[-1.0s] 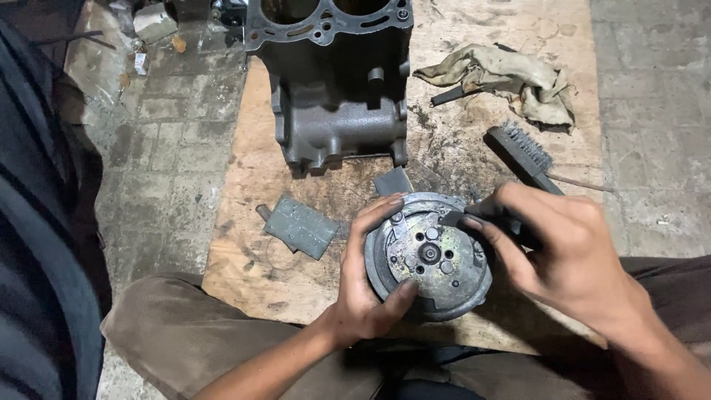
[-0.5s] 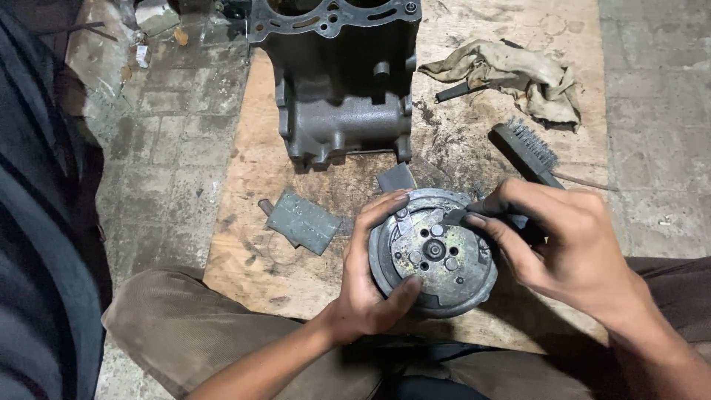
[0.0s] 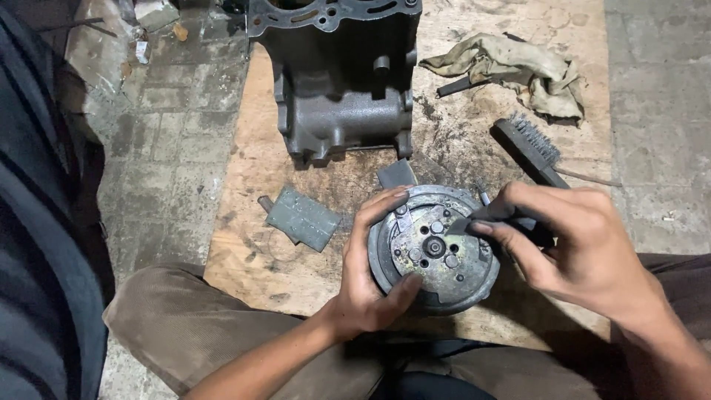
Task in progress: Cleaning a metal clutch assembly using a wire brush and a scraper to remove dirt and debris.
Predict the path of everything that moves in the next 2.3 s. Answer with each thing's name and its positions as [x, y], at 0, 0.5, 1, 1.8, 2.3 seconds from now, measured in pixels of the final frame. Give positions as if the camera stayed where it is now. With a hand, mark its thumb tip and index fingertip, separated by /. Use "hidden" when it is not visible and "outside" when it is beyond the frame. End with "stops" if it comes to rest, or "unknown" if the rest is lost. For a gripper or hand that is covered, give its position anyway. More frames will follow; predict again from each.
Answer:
right hand: [493, 238]/[490, 226] [496, 242]/[490, 219] [492, 238]/[490, 226] [479, 208]/[474, 202] [471, 218]/[470, 213]

